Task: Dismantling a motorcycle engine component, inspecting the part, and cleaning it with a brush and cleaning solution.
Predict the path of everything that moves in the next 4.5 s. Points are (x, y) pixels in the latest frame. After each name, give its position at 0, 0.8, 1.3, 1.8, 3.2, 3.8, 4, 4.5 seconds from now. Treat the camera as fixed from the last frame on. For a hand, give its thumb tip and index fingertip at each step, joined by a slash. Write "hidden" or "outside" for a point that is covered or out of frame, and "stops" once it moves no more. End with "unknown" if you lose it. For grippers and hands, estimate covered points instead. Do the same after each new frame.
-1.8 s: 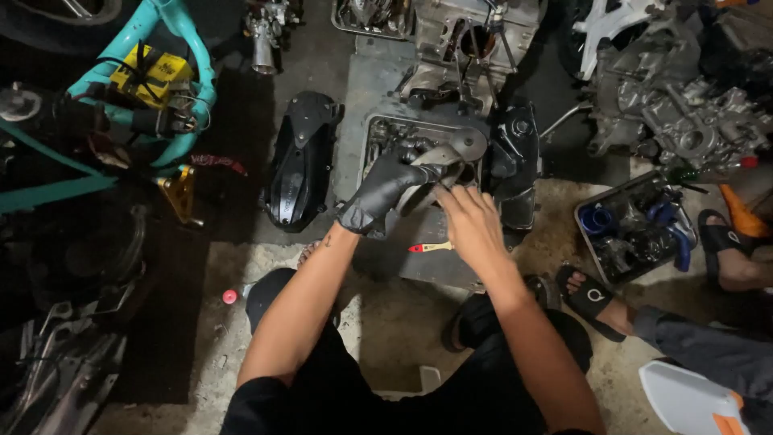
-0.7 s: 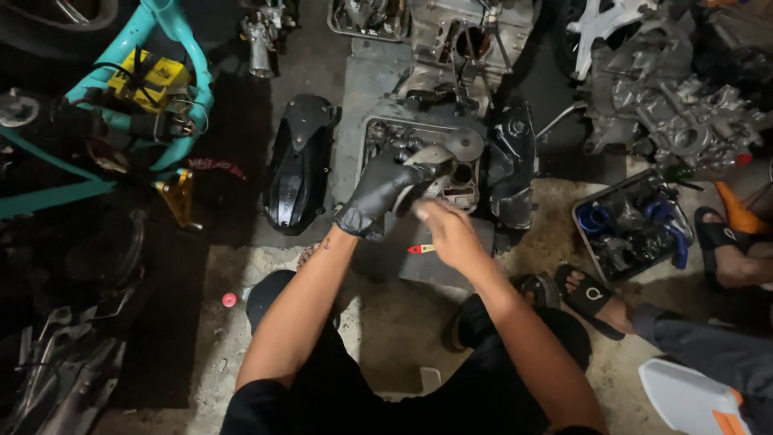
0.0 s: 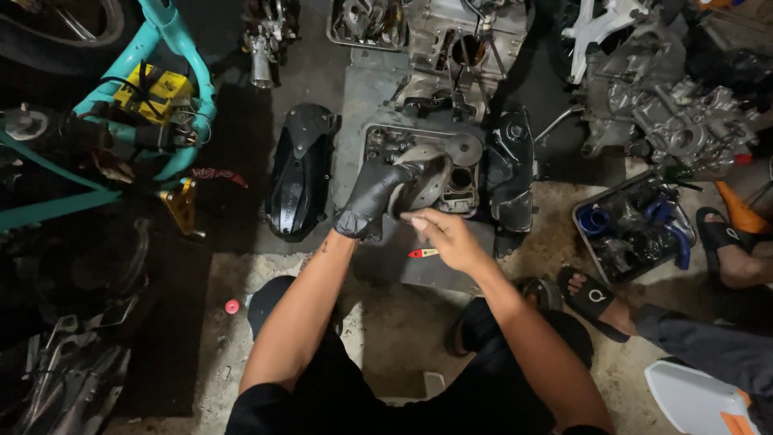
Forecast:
small piece of sandpaper: (406, 216) (409, 214) hidden hidden (426, 198) (414, 210) (411, 214) hidden
left hand: (423, 166)/(421, 163) (421, 167)/(419, 165) (421, 164)/(421, 159) (420, 167)/(419, 161) (422, 161)/(417, 159) (417, 176)/(410, 176) (419, 165)/(412, 163) (423, 164)/(415, 164)
right hand: (418, 220)/(404, 217) (416, 217)/(407, 216) (419, 218)/(409, 215) (433, 214)/(427, 206) (434, 206)/(424, 201) (429, 210)/(418, 204) (419, 218)/(406, 219) (433, 207)/(423, 204)

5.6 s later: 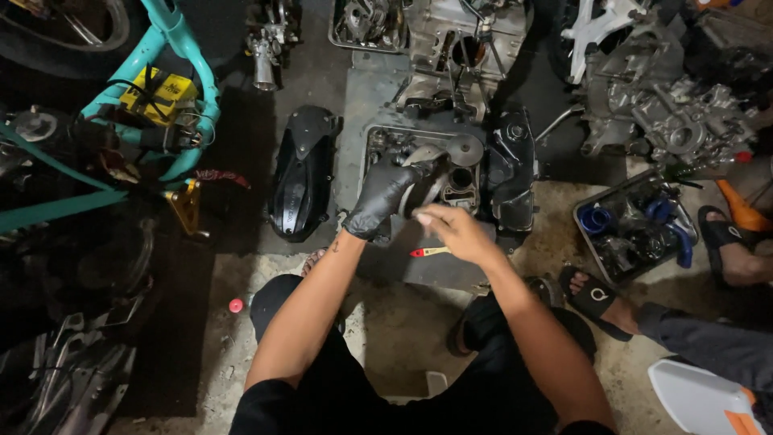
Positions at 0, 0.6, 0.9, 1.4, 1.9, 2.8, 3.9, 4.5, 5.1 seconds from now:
round metal clutch bell with holes: (422, 179) (426, 181) (425, 180) (425, 179) (422, 176) (425, 180) (426, 178) (431, 182) (440, 186)
small piece of sandpaper: hidden hidden hidden hidden (435, 194) (415, 214) hidden (464, 173) (473, 170)
left hand: (432, 165)/(418, 162) (424, 175)/(416, 174) (424, 171)/(416, 172) (420, 171)/(410, 172) (436, 162)/(425, 162) (432, 165)/(421, 166) (420, 176)/(412, 176) (439, 147)/(435, 146) (435, 146)/(427, 158)
right hand: (423, 217)/(411, 218) (424, 220)/(416, 218) (432, 216)/(423, 210) (426, 215)/(418, 214) (451, 196)/(436, 194) (424, 217)/(413, 214) (436, 214)/(423, 208) (475, 184)/(469, 173) (482, 175)/(477, 163)

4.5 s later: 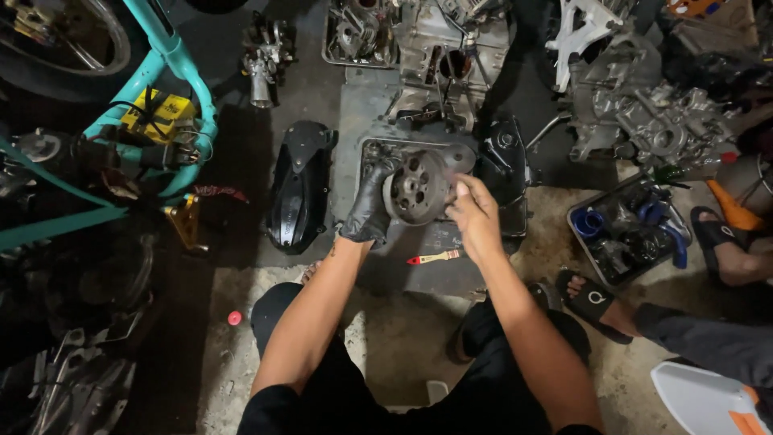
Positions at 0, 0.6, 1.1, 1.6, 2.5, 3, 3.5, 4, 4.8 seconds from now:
small piece of sandpaper: (451, 178) (458, 175) (450, 177) (414, 210) hidden hidden hidden (423, 201) hidden
left hand: (423, 154)/(421, 153) (419, 152)/(414, 165) (413, 176)/(412, 184) (400, 185)/(401, 197) (424, 167)/(417, 167) (420, 167)/(418, 165) (423, 175)/(411, 171) (415, 184)/(404, 183) (420, 168)/(408, 168)
right hand: (461, 188)/(455, 178) (466, 179)/(462, 168) (460, 182)/(450, 172) (419, 216)/(408, 211) (433, 215)/(424, 206) (427, 212)/(418, 211) (414, 216)/(409, 213) (431, 207)/(421, 205) (411, 220)/(406, 215)

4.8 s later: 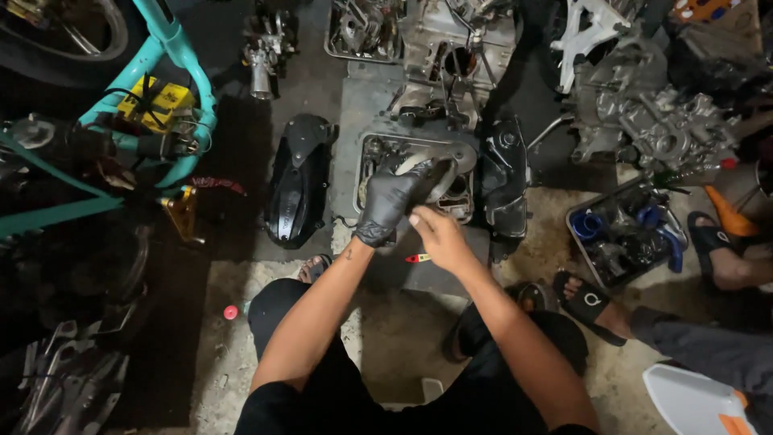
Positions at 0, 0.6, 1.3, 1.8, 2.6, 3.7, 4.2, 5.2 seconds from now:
left hand: (425, 166)/(412, 166) (432, 156)/(416, 157) (428, 170)/(412, 166) (434, 163)/(418, 164) (435, 161)/(422, 157) (421, 175)/(409, 173) (421, 183)/(411, 182) (427, 177)/(412, 179)
right hand: (414, 219)/(409, 213) (422, 216)/(417, 210) (418, 218)/(416, 222) (433, 208)/(425, 200) (422, 218)/(415, 216) (421, 216)/(417, 209) (421, 215)/(414, 218) (443, 212)/(438, 198)

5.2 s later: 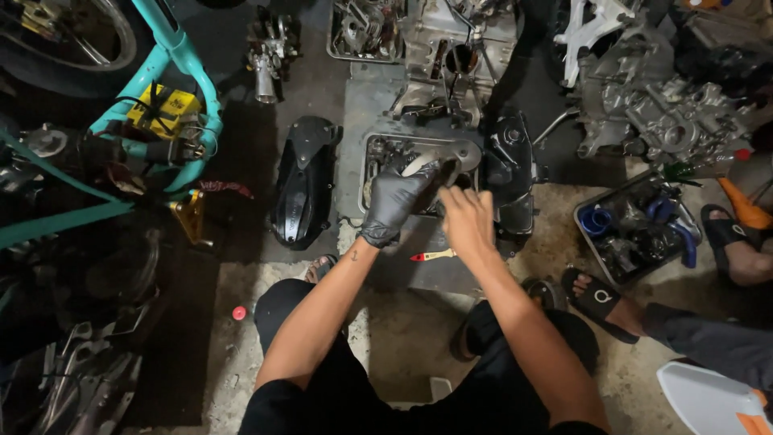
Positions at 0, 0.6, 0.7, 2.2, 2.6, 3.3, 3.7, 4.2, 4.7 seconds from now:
round metal clutch bell with holes: (429, 179) (428, 181) (429, 182) (435, 177) (447, 178) (447, 180) (438, 193) (437, 191) (427, 189)
small piece of sandpaper: (437, 193) hidden hidden hidden hidden hidden hidden hidden (474, 181)
left hand: (428, 175)/(414, 177) (423, 168)/(418, 169) (420, 170)/(420, 170) (430, 159)/(426, 165) (433, 161)/(422, 160) (424, 151)/(420, 164) (440, 163)/(436, 163) (448, 179)/(438, 164) (421, 166)/(417, 161)
right hand: (445, 210)/(440, 195) (447, 204)/(438, 194) (430, 215)/(420, 211) (458, 188)/(455, 196) (478, 177)/(474, 173) (474, 175)/(470, 172) (466, 188)/(465, 189) (458, 183)/(457, 174) (480, 177)/(477, 171)

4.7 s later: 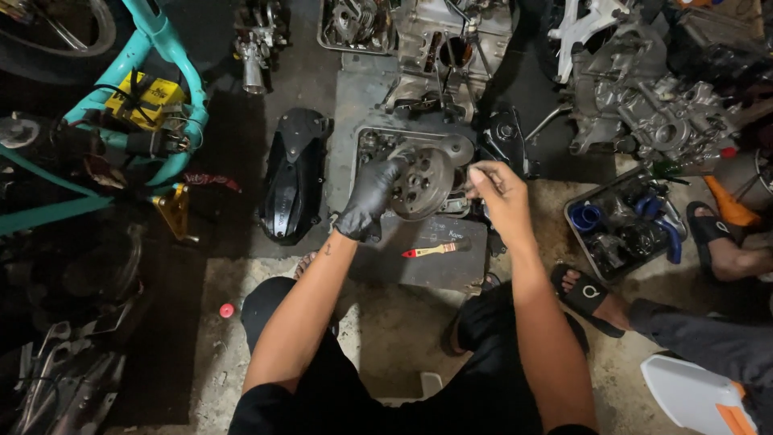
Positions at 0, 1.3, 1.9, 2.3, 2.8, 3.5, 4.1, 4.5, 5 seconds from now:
round metal clutch bell with holes: (420, 184) (417, 204) (413, 200) (416, 191) (413, 191) (409, 191) (412, 192) (415, 192) (419, 189)
small piece of sandpaper: (469, 176) (442, 173) (434, 189) hidden hidden hidden (432, 198) stops
left hand: (414, 160)/(410, 154) (429, 164)/(421, 172) (416, 199)/(414, 171) (442, 164)/(424, 164) (432, 162)/(415, 162) (425, 167)/(409, 168) (435, 164)/(420, 165) (436, 158)/(424, 157) (443, 163)/(430, 152)
right hand: (474, 173)/(472, 166) (452, 188)/(441, 178) (444, 199)/(435, 197) (432, 219)/(425, 223) (428, 218)/(418, 220) (413, 221)/(404, 219) (437, 206)/(433, 202) (434, 219)/(425, 215) (417, 218)/(411, 213)

